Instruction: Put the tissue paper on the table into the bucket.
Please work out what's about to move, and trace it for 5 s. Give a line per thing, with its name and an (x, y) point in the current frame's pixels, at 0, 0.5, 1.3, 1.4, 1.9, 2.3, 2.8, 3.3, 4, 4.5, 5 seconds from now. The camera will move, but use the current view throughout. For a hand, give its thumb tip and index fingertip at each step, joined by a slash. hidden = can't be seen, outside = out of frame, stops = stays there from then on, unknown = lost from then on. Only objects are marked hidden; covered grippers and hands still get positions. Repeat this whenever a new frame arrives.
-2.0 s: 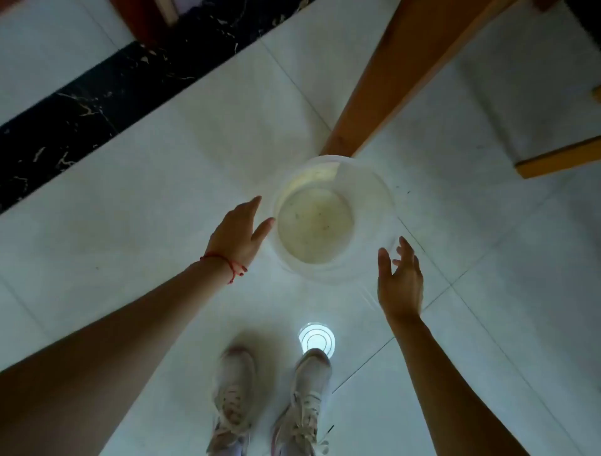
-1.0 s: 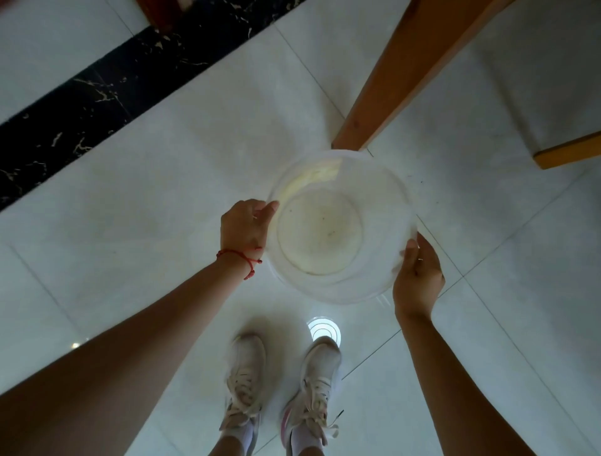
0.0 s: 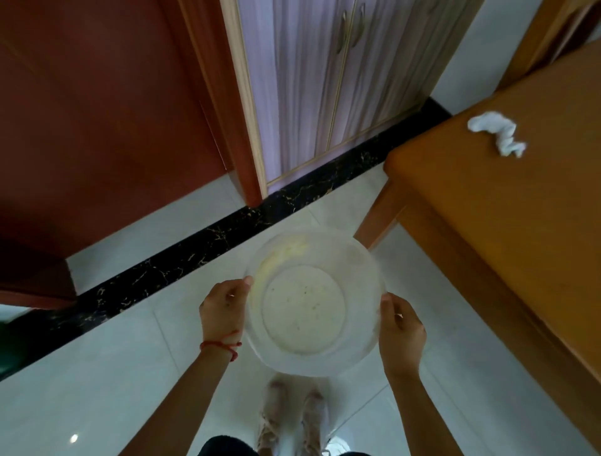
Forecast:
translucent plastic bucket: (314, 303) (334, 293) (252, 142) (255, 123) (318, 59) (356, 30) (397, 22) (424, 44) (415, 60) (411, 60) (395, 52)
long twisted white tissue: (501, 130) (501, 130) (501, 130) (501, 130) (501, 130) (501, 130) (501, 130) (501, 130) (491, 130) (459, 56) (374, 72)
left hand: (248, 276)/(249, 283) (240, 249)/(242, 266) (179, 98)/(185, 118) (187, 78)/(191, 96) (259, 17)/(258, 31) outside outside outside/(397, 8) (400, 12)/(393, 23) (395, 13)/(389, 24) (378, 3)/(371, 17)
right hand: (388, 298)/(377, 295) (441, 282)/(430, 277) (355, 133)/(341, 134) (356, 118)/(340, 120) (409, 63)/(394, 69) (437, 43)/(424, 44) (463, 48)/(444, 62) (508, 87)/(504, 97) (491, 123)/(509, 127) (450, 45)/(478, 46) (456, 56)/(473, 76)

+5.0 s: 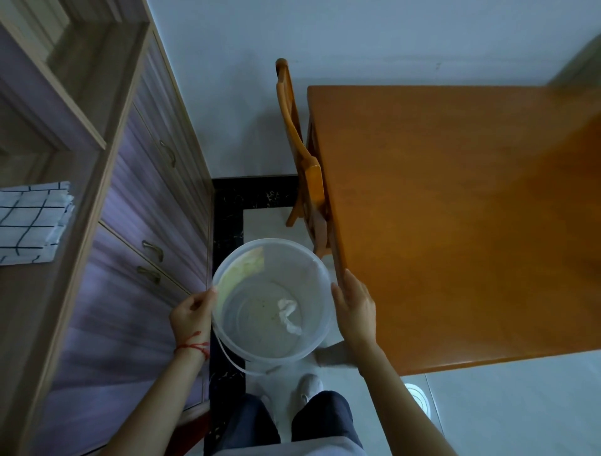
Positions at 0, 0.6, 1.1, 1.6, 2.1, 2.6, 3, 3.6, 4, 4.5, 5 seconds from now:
translucent plastic bucket: (272, 302) (266, 352) outside outside outside outside outside outside outside outside outside
left hand: (214, 286)/(215, 294) (201, 332)/(204, 342) (216, 423)/(216, 448) (277, 450)/(273, 455) outside outside outside outside outside outside outside
right hand: (331, 281)/(342, 268) (335, 340)/(327, 341) (367, 447)/(354, 455) outside outside outside outside outside outside outside outside

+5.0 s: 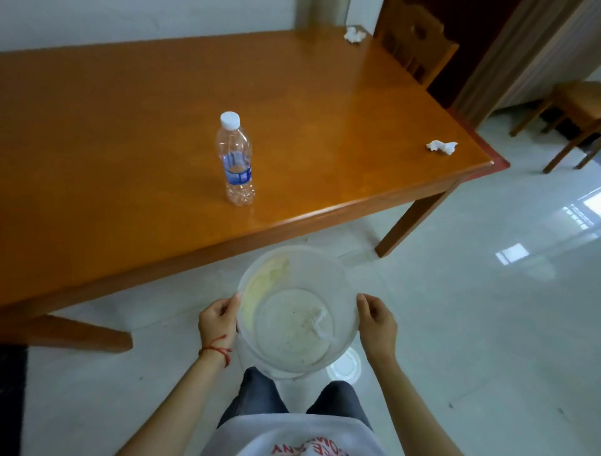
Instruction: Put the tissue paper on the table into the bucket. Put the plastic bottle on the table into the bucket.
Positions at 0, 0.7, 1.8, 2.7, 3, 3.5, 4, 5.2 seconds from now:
translucent plastic bucket: (298, 310) (272, 283) (267, 275) (277, 289) (297, 296) (352, 320) (461, 391) (585, 293)
clear plastic bottle with blue label: (237, 165) (237, 165) (237, 179) (457, 234) stops
left hand: (239, 292)/(240, 314) (211, 285)/(216, 305) (205, 285)/(216, 304) (220, 288)/(226, 304) (240, 282)/(240, 301) (307, 283)/(304, 300) (422, 327)/(417, 344) (553, 244)/(540, 254)
right hand: (362, 296)/(354, 296) (321, 249)/(315, 254) (228, 155)/(241, 129) (268, 255)/(278, 238) (340, 261)/(349, 252) (413, 327)/(407, 325) (537, 441)/(522, 430) outside

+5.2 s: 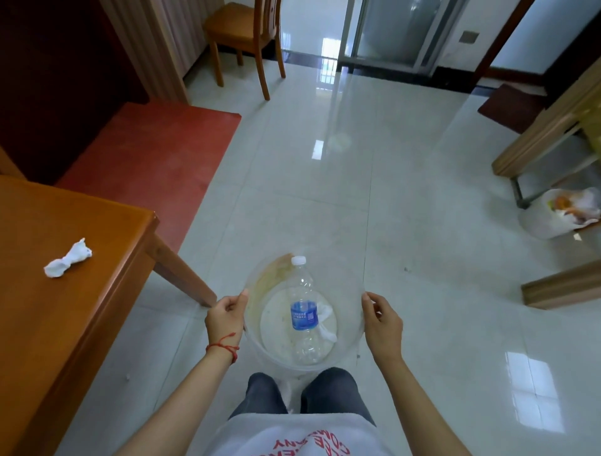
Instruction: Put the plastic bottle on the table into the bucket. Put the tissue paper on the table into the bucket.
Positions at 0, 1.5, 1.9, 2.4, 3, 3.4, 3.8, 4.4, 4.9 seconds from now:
translucent plastic bucket: (304, 309) (204, 266) (183, 282) (178, 282) (175, 282) (176, 283) (176, 285) (208, 269) (265, 213)
crumpled white tissue: (69, 259) (69, 259) (69, 259) (69, 259) (64, 261) (71, 261) (80, 231) (85, 215) (85, 215)
left hand: (246, 288)/(248, 304) (155, 310)/(182, 321) (142, 336)/(164, 339) (142, 343)/(167, 339) (142, 346)/(166, 343) (140, 345)/(168, 344) (136, 339)/(167, 344) (161, 308)/(186, 322) (218, 230)/(229, 250)
right hand: (366, 295)/(360, 294) (221, 214)/(220, 221) (191, 226)/(191, 232) (163, 222)/(166, 227) (64, 264)/(47, 256) (70, 257)/(63, 254) (142, 277)/(135, 273) (227, 223)/(223, 218) (294, 178)/(290, 178)

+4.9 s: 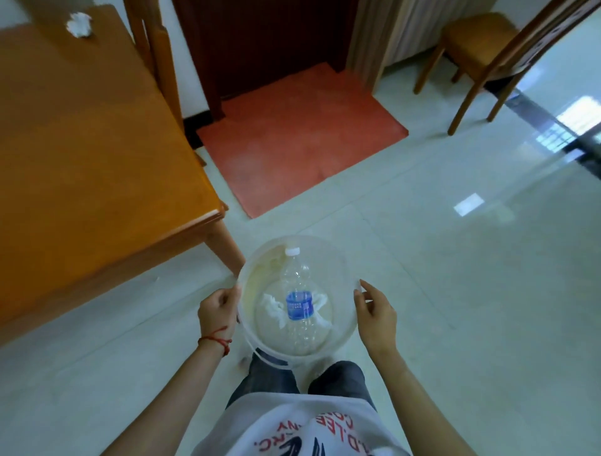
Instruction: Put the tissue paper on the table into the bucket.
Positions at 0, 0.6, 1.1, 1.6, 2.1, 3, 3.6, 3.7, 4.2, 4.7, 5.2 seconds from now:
translucent plastic bucket: (298, 299) (405, 287) (395, 191) (353, 119) (327, 66) outside outside outside outside outside outside
left hand: (240, 281)/(238, 304) (355, 253)/(348, 270) (347, 171)/(347, 186) (311, 103)/(311, 130) (285, 74)/(295, 81) outside outside outside outside (152, 3)/(163, 6) (158, 4)/(171, 10)
right hand: (359, 289)/(359, 280) (472, 298)/(466, 290) (449, 191)/(446, 190) (395, 106)/(390, 109) (358, 48)/(358, 55) outside outside outside outside outside outside

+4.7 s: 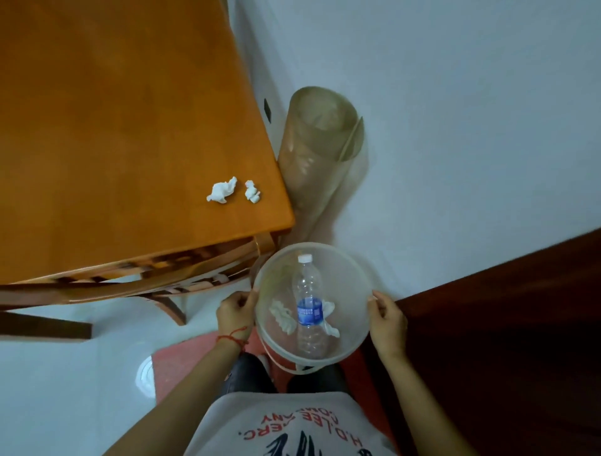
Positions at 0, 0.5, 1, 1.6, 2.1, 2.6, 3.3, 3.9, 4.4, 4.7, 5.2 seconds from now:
translucent plastic bucket: (313, 305) (315, 298) (299, 312) (264, 337) (254, 337) (244, 339) (245, 338) (258, 342) (249, 343) (246, 341) (244, 341)
small crumpled white tissue: (252, 192) (252, 192) (252, 192) (252, 192) (252, 192) (251, 189) (269, 206) (289, 282) (266, 318) stops
left hand: (255, 288)/(259, 303) (255, 297)/(261, 315) (239, 332)/(248, 342) (200, 364)/(210, 368) (190, 371)/(207, 380) (183, 385)/(200, 391) (183, 389)/(199, 390) (197, 381)/(212, 386) (188, 387)/(206, 392) (185, 390)/(204, 391) (186, 397)/(206, 402)
right hand: (370, 298)/(372, 291) (364, 274)/(362, 269) (342, 276)/(336, 270) (309, 296)/(304, 288) (298, 255)/(295, 245) (249, 196)/(248, 178) (264, 212)/(259, 202) (285, 301)/(277, 282) (285, 225)/(291, 207) (234, 194)/(241, 175) (220, 201)/(214, 189)

